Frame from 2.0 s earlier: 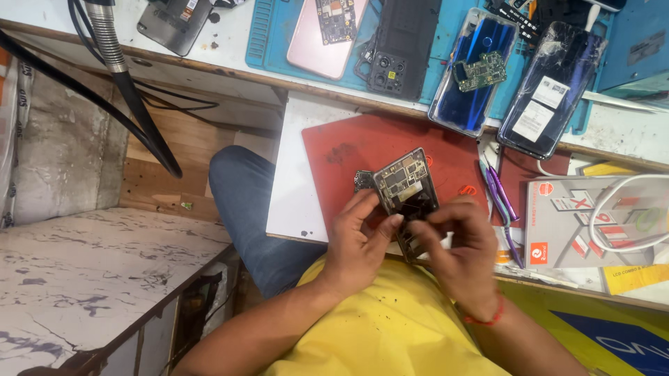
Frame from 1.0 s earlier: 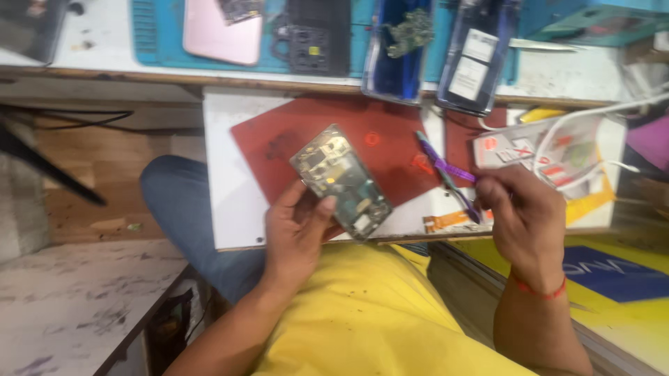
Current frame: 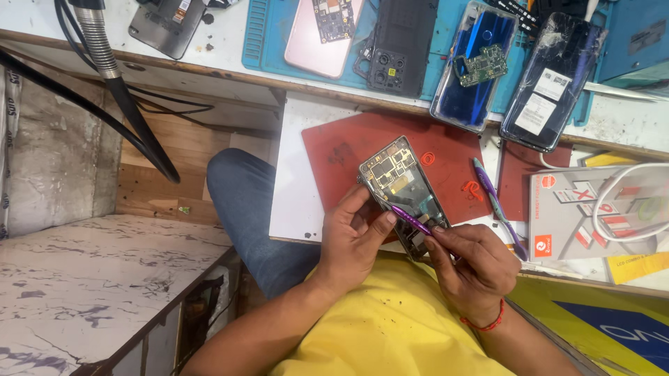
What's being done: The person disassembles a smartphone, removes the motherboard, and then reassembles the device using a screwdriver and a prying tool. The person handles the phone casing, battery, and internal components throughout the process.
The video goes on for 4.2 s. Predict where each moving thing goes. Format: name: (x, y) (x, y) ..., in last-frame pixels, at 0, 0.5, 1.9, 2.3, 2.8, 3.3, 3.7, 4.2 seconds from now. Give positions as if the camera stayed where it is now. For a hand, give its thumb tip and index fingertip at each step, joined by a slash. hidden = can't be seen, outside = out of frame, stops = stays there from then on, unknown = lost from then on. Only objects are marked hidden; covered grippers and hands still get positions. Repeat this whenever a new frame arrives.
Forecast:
opened smartphone: (403, 196) (403, 193) (372, 181) (373, 182) stops
purple screwdriver: (415, 223) (420, 227) (500, 208) (486, 196) stops
black metal tweezers: hidden hidden hidden (613, 233) (577, 237) (546, 241) hidden hidden
grey and red retail box: (601, 212) (601, 212) (601, 212) (606, 214) (599, 212) (607, 200) (607, 203) (605, 198)
left hand: (394, 213)/(396, 186) (395, 213)/(396, 188) (357, 193)/(358, 167) (359, 193)/(359, 164) (362, 192)/(362, 166) (362, 193)/(361, 166) (363, 196)/(362, 173) (362, 194)/(365, 171)
right hand: (428, 236)/(439, 229) (431, 236)/(440, 230) (510, 236)/(518, 220) (598, 230)/(606, 222) (544, 284)/(546, 269) (555, 276)/(559, 255) (534, 251)/(531, 239) (546, 245)/(551, 238)

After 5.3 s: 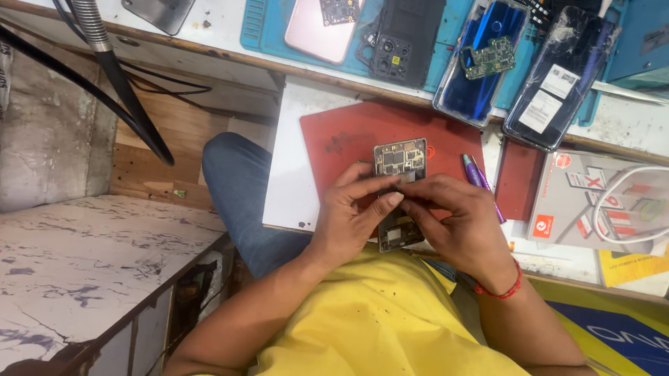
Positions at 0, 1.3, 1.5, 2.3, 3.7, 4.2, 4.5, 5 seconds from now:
black metal tweezers: hidden hidden (412, 209) (398, 223) (393, 220) (394, 220) (389, 218) (395, 221)
left hand: (396, 198)/(401, 179) (394, 199)/(393, 197) (393, 209)/(396, 192) (390, 233)/(370, 163) (393, 230)/(371, 164) (391, 231)/(372, 164) (391, 231)/(371, 164) (388, 229)/(367, 162)
right hand: (409, 204)/(404, 185) (403, 230)/(399, 205) (412, 224)/(413, 205) (402, 236)/(394, 221) (396, 231)/(388, 215) (398, 230)/(393, 214) (403, 234)/(391, 214) (419, 234)/(400, 215)

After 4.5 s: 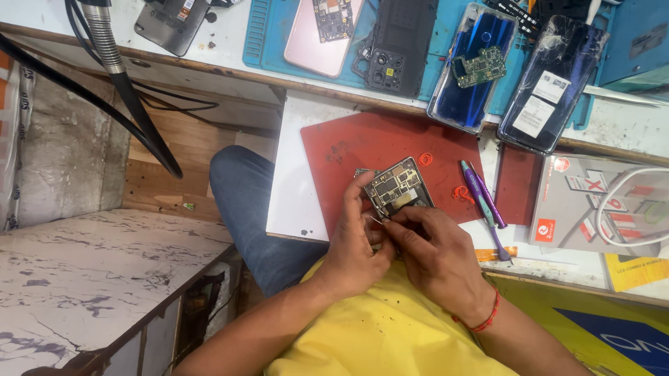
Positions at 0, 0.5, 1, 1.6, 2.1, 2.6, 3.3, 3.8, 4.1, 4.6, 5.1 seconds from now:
opened smartphone: (403, 207) (402, 205) (393, 221) (395, 239) (397, 242) (397, 240) (399, 244) (399, 249) (395, 246) (373, 254) (375, 254)
black metal tweezers: (388, 227) (394, 230) (448, 184) hidden hidden hidden (463, 201) stops
left hand: (390, 240)/(369, 174) (387, 238)/(365, 172) (373, 235)/(355, 168) (375, 245)/(376, 185) (380, 247)/(384, 186) (374, 243)/(376, 184) (377, 238)/(383, 199) (380, 240)/(388, 198) (379, 231)/(385, 185) (371, 223)/(393, 188) (370, 225)/(394, 192)
right hand: (402, 243)/(388, 223) (417, 242)/(398, 223) (448, 188)/(448, 180) (397, 219)/(394, 190) (403, 219)/(400, 188) (410, 224)/(424, 177) (421, 230)/(420, 190) (424, 229)/(425, 197) (415, 230)/(417, 192) (391, 256)/(398, 206) (396, 251)/(400, 206)

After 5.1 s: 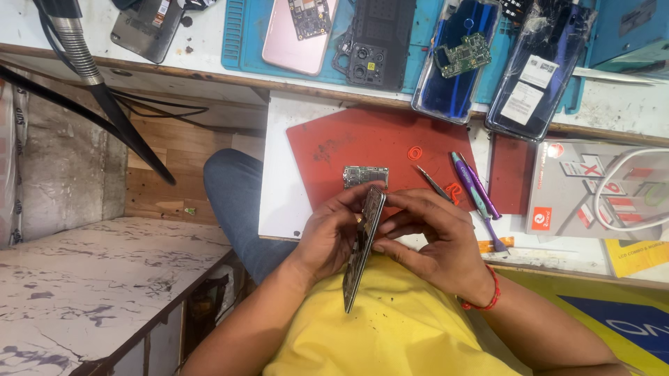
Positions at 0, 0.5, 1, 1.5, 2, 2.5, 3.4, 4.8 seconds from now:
opened smartphone: (363, 248) (369, 256) (369, 265) (366, 240) (381, 220) (416, 194) (374, 159) (363, 156)
black metal tweezers: (441, 189) (441, 189) (441, 189) (441, 189) (441, 189) (447, 194) (453, 200) (465, 186)
left hand: (358, 219)/(381, 184) (389, 236)/(377, 182) (396, 263)/(382, 192) (378, 233)/(370, 177) (358, 196)/(372, 190) (369, 215)/(378, 207) (342, 184)/(334, 174) (334, 183)/(326, 174)
right hand: (383, 244)/(384, 198) (401, 248)/(402, 239) (410, 254)/(409, 252) (403, 227)/(413, 219) (395, 222)/(394, 209) (409, 214)/(413, 217) (478, 229)/(485, 217) (517, 254)/(519, 240)

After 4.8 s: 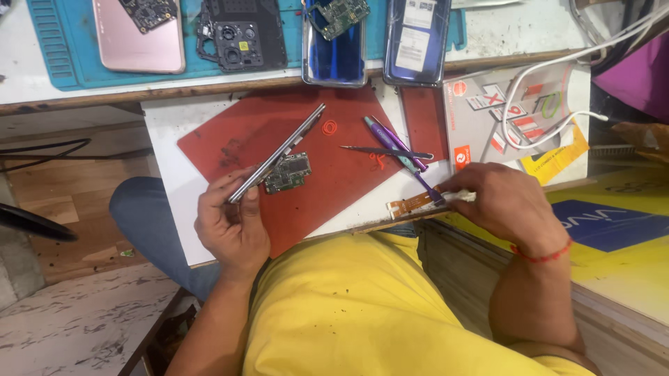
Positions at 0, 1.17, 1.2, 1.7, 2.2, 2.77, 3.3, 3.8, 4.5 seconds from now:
opened smartphone: (277, 154) (275, 176) (276, 177) (288, 171) (253, 191) (239, 199) stops
white utility knife: hidden (450, 192) (434, 190) (392, 185) (343, 179) (378, 217) (376, 199) stops
left hand: (254, 191)/(243, 183) (275, 209)/(263, 179) (275, 211)/(263, 179) (308, 234)/(274, 175) (258, 198)/(244, 151) (251, 202)/(230, 161) (250, 200)/(224, 161) (252, 198)/(221, 159) (252, 203)/(222, 168)
right hand: (452, 204)/(452, 190) (451, 175)/(452, 160) (440, 169)/(446, 154) (310, 184)/(299, 160) (342, 177)/(325, 139) (330, 224)/(330, 212) (330, 215)/(329, 202) (332, 218)/(326, 208) (319, 209)/(333, 197)

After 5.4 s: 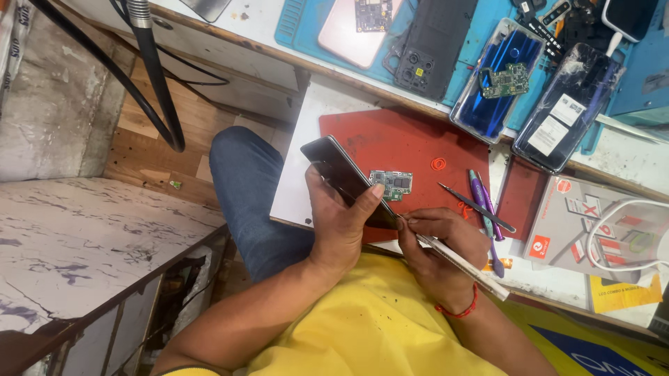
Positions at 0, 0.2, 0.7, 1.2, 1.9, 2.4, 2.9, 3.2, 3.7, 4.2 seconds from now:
opened smartphone: (351, 183) (350, 184) (348, 179) (368, 195) (368, 193) (365, 194) (359, 191) (363, 196) (373, 204) (372, 202)
white utility knife: (463, 264) (460, 248) (429, 271) (476, 239) (475, 247) (475, 259) (457, 275) (463, 233) (460, 231) (466, 267)
left hand: (379, 188)/(342, 157) (377, 191)/(338, 158) (381, 186)/(339, 159) (386, 201)/(364, 160) (386, 201)/(365, 158) (387, 203)/(362, 163) (387, 202)/(357, 162) (388, 204)/(360, 161) (384, 214)/(366, 176) (384, 210)/(369, 179)
right hand: (400, 220)/(416, 225) (401, 221)/(414, 224) (398, 213)/(406, 218) (413, 233)/(428, 230) (410, 233)/(427, 235) (407, 234)/(424, 240) (402, 235)/(414, 237) (401, 235)/(413, 234) (405, 237)/(417, 230) (418, 254)/(432, 248)

